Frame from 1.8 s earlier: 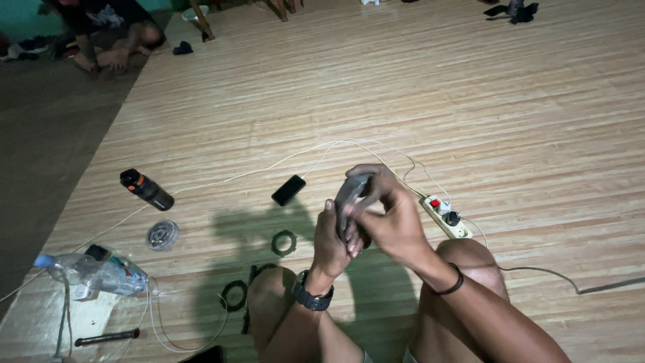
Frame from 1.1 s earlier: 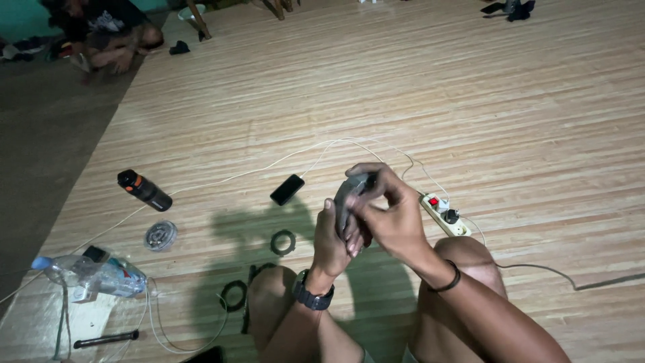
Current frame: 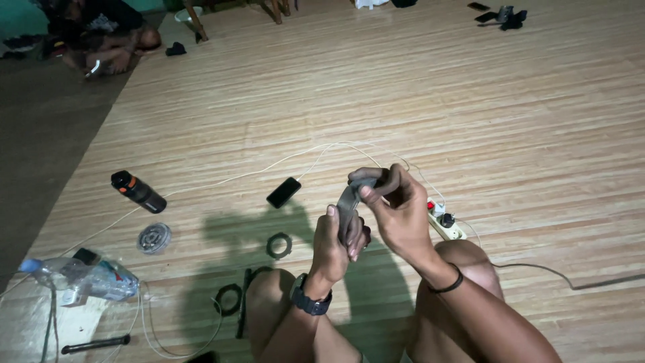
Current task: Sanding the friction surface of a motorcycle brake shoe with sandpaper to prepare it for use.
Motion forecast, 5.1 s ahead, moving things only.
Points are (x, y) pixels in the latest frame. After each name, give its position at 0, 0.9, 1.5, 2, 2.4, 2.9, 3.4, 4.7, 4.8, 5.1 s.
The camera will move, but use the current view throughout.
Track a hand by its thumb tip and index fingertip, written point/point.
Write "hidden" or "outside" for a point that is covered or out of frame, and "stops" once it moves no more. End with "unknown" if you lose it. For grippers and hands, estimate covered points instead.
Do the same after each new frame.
small piece of sandpaper: (364, 186) (372, 184) (366, 194) (373, 178) (349, 200) (351, 194) hidden hidden hidden hidden
left hand: (327, 203)/(346, 247) (322, 201)/(335, 245) (327, 200)/(341, 244) (326, 206)/(351, 234) (325, 205)/(348, 230) (330, 205)/(354, 236) (323, 205)/(361, 220) (318, 212)/(351, 232) (325, 206)/(356, 232) (322, 205)/(350, 241)
right hand: (360, 186)/(379, 195) (374, 179)/(385, 188) (366, 192)/(352, 182) (374, 177)/(356, 172) (348, 201)/(355, 162) (350, 200)/(359, 180) (341, 243)/(359, 174) (342, 243)/(354, 175) (347, 198)/(350, 176) (354, 184)/(344, 177)

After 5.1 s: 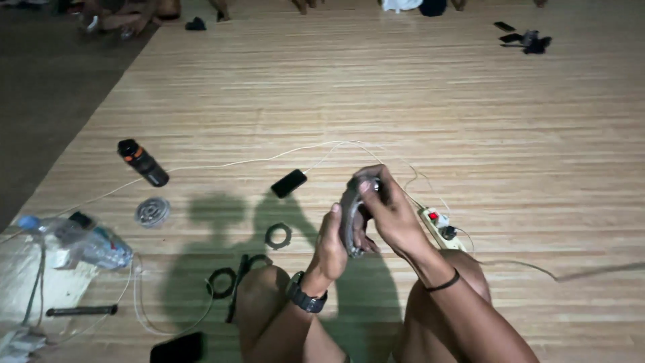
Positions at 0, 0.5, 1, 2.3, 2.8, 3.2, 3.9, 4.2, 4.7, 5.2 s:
small piece of sandpaper: hidden hidden hidden hidden hidden hidden (345, 213) (374, 174) (374, 177) (353, 195)
left hand: (329, 200)/(354, 239) (337, 199)/(353, 226) (334, 199)/(357, 221) (332, 207)/(362, 236) (336, 210)/(363, 240) (331, 204)/(353, 233) (327, 201)/(355, 225) (324, 203)/(349, 235) (327, 207)/(354, 239) (336, 203)/(358, 227)
right hand: (365, 183)/(355, 175) (350, 249)/(368, 174) (368, 178)/(365, 173) (381, 173)/(367, 181) (374, 179)/(361, 181) (341, 226)/(365, 179) (342, 217)/(363, 179) (376, 175)/(359, 178) (375, 177)/(363, 178) (355, 197)/(367, 174)

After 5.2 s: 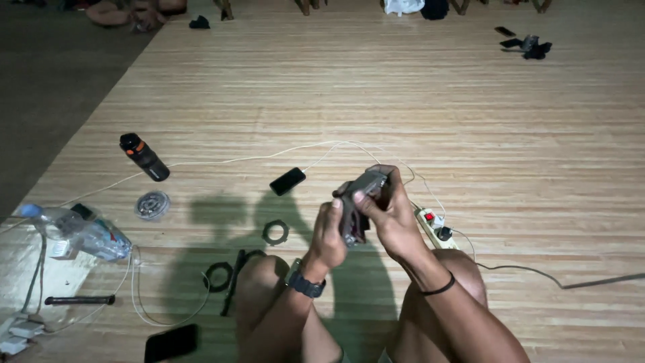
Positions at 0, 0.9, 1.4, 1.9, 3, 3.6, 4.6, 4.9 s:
curved metal brake shoe: (354, 200) (346, 196) (350, 200) (347, 200) (351, 201) (357, 198) (337, 210) (327, 219)
small piece of sandpaper: (357, 192) (360, 189) (365, 172) (361, 179) (368, 171) (376, 166) (345, 194) (338, 192)
left hand: (340, 199)/(360, 223) (328, 197)/(352, 224) (337, 198)/(361, 221) (333, 199)/(357, 224) (340, 200)/(360, 228) (341, 199)/(360, 229) (320, 211)/(348, 217) (309, 223)/(329, 251)
right hand: (358, 194)/(371, 172) (350, 185)/(354, 162) (373, 169)/(351, 164) (365, 173)/(350, 165) (373, 168)/(348, 166) (379, 165)/(361, 162) (349, 197)/(346, 173) (343, 196)/(330, 166)

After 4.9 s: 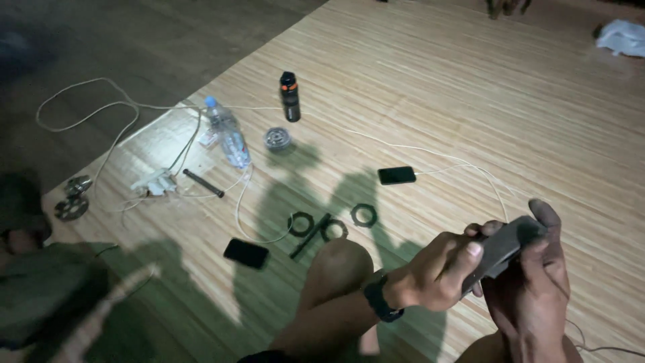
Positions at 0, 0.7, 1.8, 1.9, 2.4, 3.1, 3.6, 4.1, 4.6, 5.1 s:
curved metal brake shoe: (498, 252) (397, 207) (535, 244) (546, 243) (557, 246) (525, 255) (524, 245) (519, 246) (516, 257) (520, 251)
small piece of sandpaper: (530, 233) (419, 185) (520, 252) (528, 250) (574, 241) (568, 238) (524, 240) (530, 237) (556, 235) (541, 241)
left hand: (478, 245)/(474, 282) (381, 207)/(390, 247) (516, 244)/(504, 265) (523, 231)/(529, 265) (546, 260)/(539, 278) (513, 240)/(515, 290) (532, 261)/(512, 283) (514, 258)/(514, 270) (506, 240)/(528, 269) (503, 237)/(514, 274)
right hand: (541, 241)/(534, 202) (428, 183)/(407, 183) (516, 258)/(551, 232) (527, 254)/(568, 230) (573, 247)/(593, 221) (586, 239)/(529, 231) (527, 239)/(538, 242) (532, 236)/(541, 241) (572, 230)/(554, 236) (540, 244)/(585, 216)

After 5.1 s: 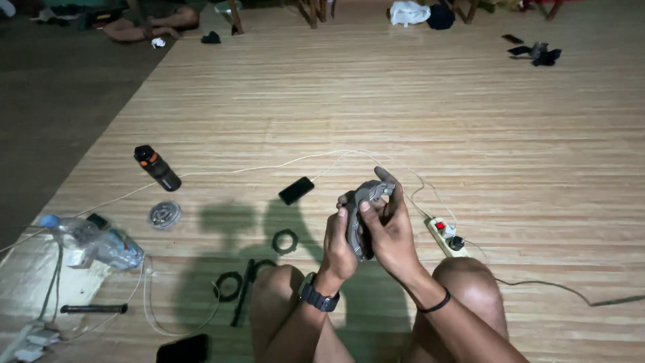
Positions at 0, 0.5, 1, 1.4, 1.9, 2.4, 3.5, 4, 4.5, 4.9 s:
curved metal brake shoe: (357, 214) (364, 215) (366, 213) (360, 203) (358, 199) (357, 207) (366, 204) (359, 202) (364, 213) (361, 214)
small piece of sandpaper: (363, 199) (383, 180) (383, 179) (346, 216) (357, 195) (376, 176) (359, 201) (343, 212) (380, 181) (367, 191)
left hand: (342, 209)/(365, 232) (348, 214)/(370, 243) (349, 218)/(373, 242) (347, 205)/(366, 230) (333, 206)/(355, 192) (337, 210)/(361, 195) (343, 215)/(371, 200) (346, 201)/(372, 225) stops
right hand: (361, 202)/(379, 165) (386, 182)/(372, 170) (387, 184)/(371, 170) (348, 221)/(375, 165) (359, 205)/(364, 179) (376, 183)/(367, 183) (367, 202)/(379, 190) (349, 219)/(384, 180) (383, 188)/(373, 189) (374, 192)/(380, 184)

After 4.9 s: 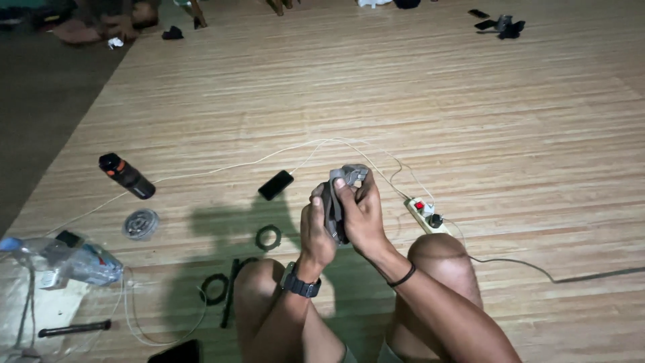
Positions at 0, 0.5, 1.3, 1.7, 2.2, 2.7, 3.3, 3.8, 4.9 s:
curved metal brake shoe: (333, 202) (329, 191) (313, 195) (326, 206) (328, 181) (300, 184) (299, 184) (306, 188) (304, 189)
small piece of sandpaper: (337, 177) (326, 200) (334, 179) (356, 168) (366, 162) (327, 193) (324, 198) (327, 183) (325, 182)
left hand: (317, 193)/(345, 215) (312, 189)/(347, 206) (304, 192)/(322, 214) (312, 195)/(334, 229) (274, 192)/(318, 184) (292, 184)/(294, 163) (293, 184)/(300, 174) (306, 190)/(325, 193) (305, 187)/(321, 204)
right hand: (344, 178)/(349, 170) (327, 202)/(360, 155) (332, 188)/(336, 191) (357, 173)/(355, 173) (370, 171)/(360, 174) (335, 195)/(335, 198) (328, 205)/(338, 210) (329, 193)/(320, 191) (323, 190)/(313, 176)

